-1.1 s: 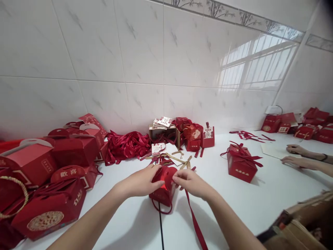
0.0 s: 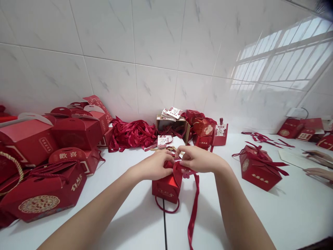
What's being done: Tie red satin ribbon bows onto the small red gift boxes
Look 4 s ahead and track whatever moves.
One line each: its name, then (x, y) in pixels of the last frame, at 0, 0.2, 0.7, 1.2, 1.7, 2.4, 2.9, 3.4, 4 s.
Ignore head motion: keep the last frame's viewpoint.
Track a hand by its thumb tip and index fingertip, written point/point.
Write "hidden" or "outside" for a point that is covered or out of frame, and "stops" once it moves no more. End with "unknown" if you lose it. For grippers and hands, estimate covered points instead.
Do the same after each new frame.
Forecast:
small red gift box with red cord handle: (167, 183) (167, 183) (167, 183) (167, 183) (168, 183) (172, 176) (172, 178) (177, 181) (178, 182)
red satin ribbon: (196, 194) (196, 195) (196, 194) (196, 192) (196, 192) (201, 190) (195, 178) (193, 190) (193, 192)
left hand: (175, 169)/(176, 172) (175, 172)/(177, 173) (175, 166)/(173, 168) (174, 170)/(175, 174) (173, 168)/(173, 174) (173, 152)/(170, 148) (169, 161)/(166, 158) (172, 163)/(170, 158) (173, 159)/(172, 161)
right hand: (183, 164)/(178, 161) (182, 165)/(177, 162) (181, 166)/(179, 161) (181, 167)/(179, 162) (179, 168)/(178, 163) (180, 145)/(179, 145) (219, 119)/(212, 119) (173, 156)/(177, 162) (170, 159)/(171, 159)

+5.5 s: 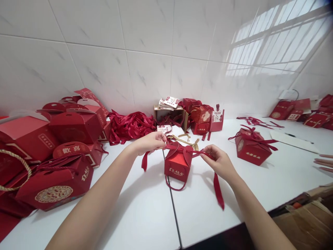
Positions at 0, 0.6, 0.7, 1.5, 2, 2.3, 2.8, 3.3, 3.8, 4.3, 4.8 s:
small red gift box with red cord handle: (178, 164) (181, 191) (181, 198) stops
red satin ribbon: (194, 153) (194, 162) (193, 168) (191, 166) (189, 164) (189, 165) (188, 165) (186, 165) (192, 170) (199, 163) (201, 166)
left hand: (167, 147)/(165, 143) (162, 157)/(153, 155) (159, 166)/(150, 167) (154, 176)/(157, 174) (153, 173)/(158, 175) (153, 164)/(154, 162) (156, 173)/(157, 169) (141, 171)/(141, 170) (133, 150)/(128, 148) (165, 126)/(163, 120) (167, 101)/(168, 109)
right hand: (201, 154)/(204, 154) (200, 158)/(207, 157) (200, 164)/(207, 164) (203, 175)/(203, 174) (205, 168)/(204, 170) (204, 168)/(205, 171) (204, 167)/(204, 170) (205, 169)/(206, 169) (221, 151)/(215, 149) (223, 120)/(215, 119) (225, 109)/(218, 105)

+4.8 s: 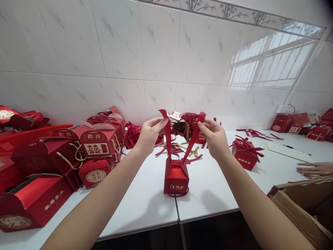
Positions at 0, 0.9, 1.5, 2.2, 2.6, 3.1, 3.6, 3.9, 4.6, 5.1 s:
small red gift box with red cord handle: (176, 178) (176, 178) (176, 178) (176, 178) (176, 178) (176, 178) (177, 181) (175, 181) (177, 190) (178, 190)
red satin ribbon: (187, 151) (186, 151) (179, 141) (176, 145) (179, 146) (178, 166) (177, 169) (177, 171) (178, 175) (179, 177)
left hand: (170, 119)/(171, 122) (170, 118)/(171, 121) (185, 131)/(183, 134) (177, 133)/(180, 140) (157, 147)/(158, 143) (147, 170)/(145, 173) (172, 169)/(167, 166) (162, 164)/(160, 165) (173, 175)/(179, 176) (175, 175)/(180, 177)
right hand: (198, 122)/(198, 120) (199, 117)/(197, 116) (183, 129)/(180, 129) (186, 139)/(178, 140) (210, 143)/(207, 143) (219, 163)/(220, 159) (186, 166)/(187, 161) (194, 173)/(202, 176) (177, 173)/(177, 178) (181, 179)/(180, 179)

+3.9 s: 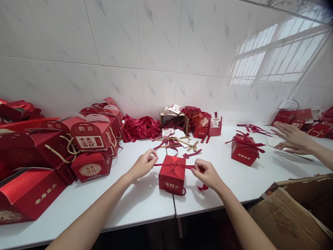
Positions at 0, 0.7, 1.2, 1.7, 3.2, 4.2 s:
small red gift box with red cord handle: (172, 176) (173, 186) (174, 186) (171, 185) (190, 181) (221, 141)
red satin ribbon: (174, 166) (175, 170) (176, 173) (173, 171) (193, 167) (225, 135)
red gift box with gold rope handle: (91, 135) (91, 135) (91, 135) (91, 135) (91, 135) (136, 139)
left hand: (158, 159)/(156, 160) (169, 170)/(176, 172) (172, 171)/(177, 172) (165, 166)/(164, 172) (164, 168)/(166, 155) (135, 147)/(117, 124)
right hand: (192, 168)/(200, 171) (173, 169)/(174, 173) (178, 175)/(177, 175) (187, 174)/(190, 175) (197, 179)/(200, 156) (205, 178)/(207, 171)

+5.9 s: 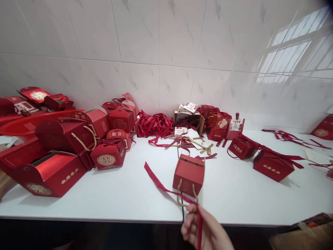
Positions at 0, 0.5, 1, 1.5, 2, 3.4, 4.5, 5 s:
red gift box with gold rope handle: (189, 175) (189, 175) (189, 175) (189, 177) (187, 184) (188, 183) (191, 189) (188, 186)
red satin ribbon: hidden (238, 226) (257, 235) (242, 228) (225, 230) (213, 212) (215, 189) (235, 203)

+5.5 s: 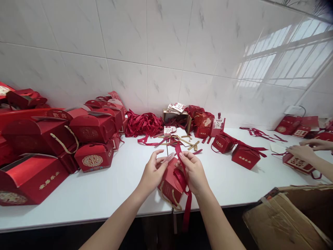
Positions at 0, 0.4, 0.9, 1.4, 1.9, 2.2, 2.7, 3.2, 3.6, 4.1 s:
red satin ribbon: (184, 179) (188, 191) (189, 191) (189, 191) (173, 163) (183, 167) (176, 171) (175, 172) (178, 170) (179, 166)
left hand: (170, 160)/(166, 151) (166, 160)/(163, 154) (167, 161)/(163, 155) (169, 165)/(169, 155) (136, 158)/(135, 158) (168, 155)/(168, 158) (169, 168)/(162, 168) (158, 170)/(151, 172) (154, 180)/(151, 196) (149, 165)/(151, 162)
right hand: (179, 154)/(180, 156) (172, 158)/(175, 168) (171, 158)/(175, 167) (169, 158)/(173, 166) (205, 162)/(202, 160) (188, 172)/(190, 183) (180, 168)/(188, 175) (189, 173)/(197, 177) (194, 182)/(194, 199) (205, 173)/(199, 170)

